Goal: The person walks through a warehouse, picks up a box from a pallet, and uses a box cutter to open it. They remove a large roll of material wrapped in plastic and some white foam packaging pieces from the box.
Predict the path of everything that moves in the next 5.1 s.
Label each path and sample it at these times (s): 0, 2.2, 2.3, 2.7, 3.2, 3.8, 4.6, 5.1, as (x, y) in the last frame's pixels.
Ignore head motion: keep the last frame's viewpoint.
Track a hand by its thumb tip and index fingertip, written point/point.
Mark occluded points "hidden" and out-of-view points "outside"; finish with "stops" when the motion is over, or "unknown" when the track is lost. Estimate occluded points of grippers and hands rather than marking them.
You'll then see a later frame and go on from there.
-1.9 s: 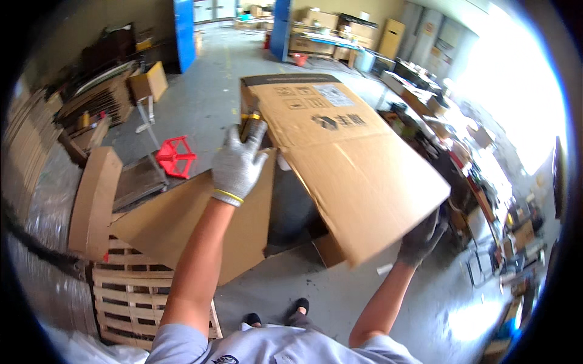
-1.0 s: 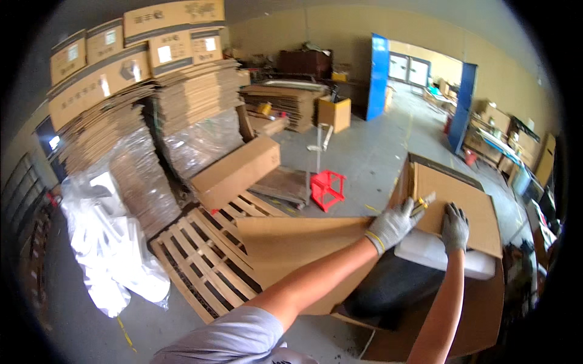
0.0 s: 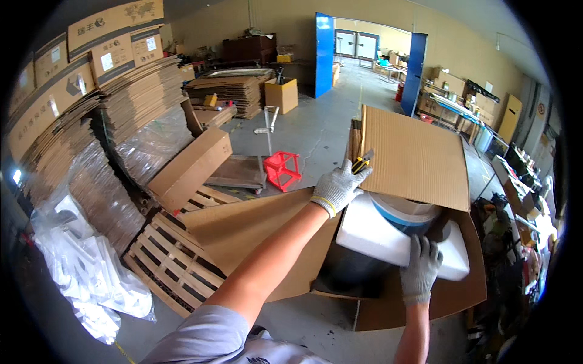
large brown cardboard box: (383, 223) (390, 233) (386, 232) (364, 233) (358, 254) (357, 236) (359, 228) (357, 223)
yellow and black box cutter: (362, 163) (358, 141) (354, 137) (354, 133) (351, 141) (360, 131) (359, 128) (363, 125)
white arched foam insert: (397, 242) (408, 156) stops
large dark plastic-wrapped roll: (373, 255) (392, 237) (390, 236) (390, 290) (337, 357) (334, 355) hidden hidden
left hand: (358, 191)/(368, 169) (342, 166)/(367, 140) (339, 163)/(363, 138) (344, 159)/(364, 134) (350, 158)/(371, 134) (352, 155)/(370, 134) (348, 151)/(367, 131) (351, 146)/(368, 128)
right hand: (410, 260)/(419, 237) (385, 202)/(392, 202) (384, 211)/(391, 211) (360, 346)/(369, 344) outside outside unknown

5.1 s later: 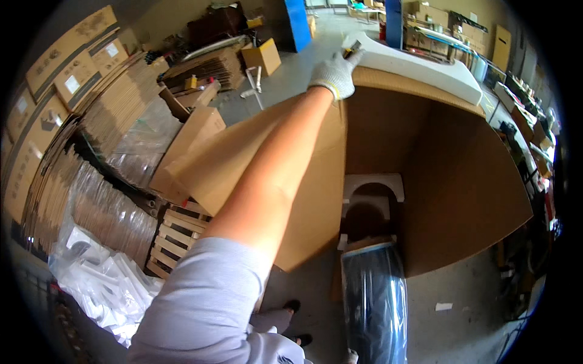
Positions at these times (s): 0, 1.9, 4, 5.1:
large brown cardboard box: (373, 164) (386, 169) (378, 175) (372, 228)
yellow and black box cutter: (350, 50) hidden (336, 59) (391, 214)
white arched foam insert: (414, 67) (414, 67) (414, 67) (421, 78)
left hand: (343, 76)/(357, 52) (330, 75)/(351, 42) (326, 96)/(354, 61) (412, 224)/(400, 208)

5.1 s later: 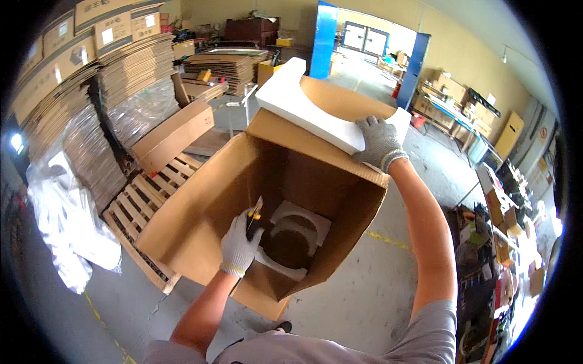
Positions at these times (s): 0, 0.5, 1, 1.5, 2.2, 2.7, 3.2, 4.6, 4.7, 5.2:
yellow and black box cutter: (254, 217) (205, 292) outside hidden hidden hidden hidden hidden hidden hidden
white arched foam insert: (323, 123) (273, 120) (184, 278) (167, 356) (124, 353) (64, 317) (49, 239) (58, 122) (44, 119) (35, 141)
clear plastic bag of foam pieces: (84, 223) (84, 223) (84, 223) (84, 223) (84, 223) (84, 223) (84, 223) (78, 201) (68, 199) (63, 203)
left hand: (261, 229)/(250, 210) (219, 301)/(211, 293) outside unknown
right hand: (358, 157)/(364, 121) (258, 218)/(273, 151) (233, 331)/(212, 306) outside outside (81, 336)/(84, 335) (57, 253)/(62, 250) (54, 156)/(62, 152) (45, 133)/(50, 126) (35, 135)/(38, 130)

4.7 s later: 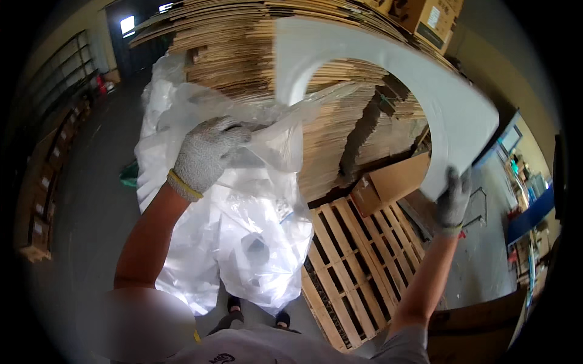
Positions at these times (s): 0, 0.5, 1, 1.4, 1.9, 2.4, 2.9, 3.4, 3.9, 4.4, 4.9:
large brown cardboard box: (469, 329) (469, 329) (469, 329) (469, 329) (469, 329) (469, 329) (469, 329) (469, 329) (469, 329) (480, 359) (478, 358)
white arched foam insert: (410, 73) (344, 99) (279, 207) (271, 175) (287, 201) hidden hidden hidden hidden hidden hidden
clear plastic bag of foam pieces: (260, 214) (270, 242) (262, 242) (255, 237) (244, 207) (256, 241) stops
left hand: (233, 142)/(245, 133) (307, 218)/(326, 202) (245, 252)/(258, 231) (191, 199)/(197, 174) (186, 122)/(176, 101) (352, 312)/(371, 298) outside outside outside outside outside
right hand: (452, 171)/(455, 153) (401, 106)/(387, 82) (279, 212)/(264, 198) (282, 202)/(280, 190) (383, 205)/(388, 195) outside outside unknown

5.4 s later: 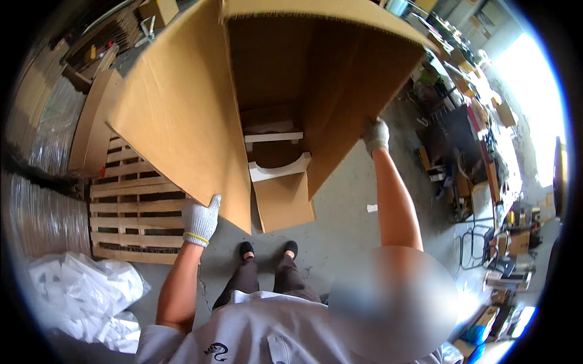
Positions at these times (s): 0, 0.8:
large brown cardboard box: (264, 96) (223, 153)
left hand: (219, 195)/(210, 194) (151, 225)/(143, 218)
right hand: (367, 116)/(365, 119) (314, 261)/(313, 265)

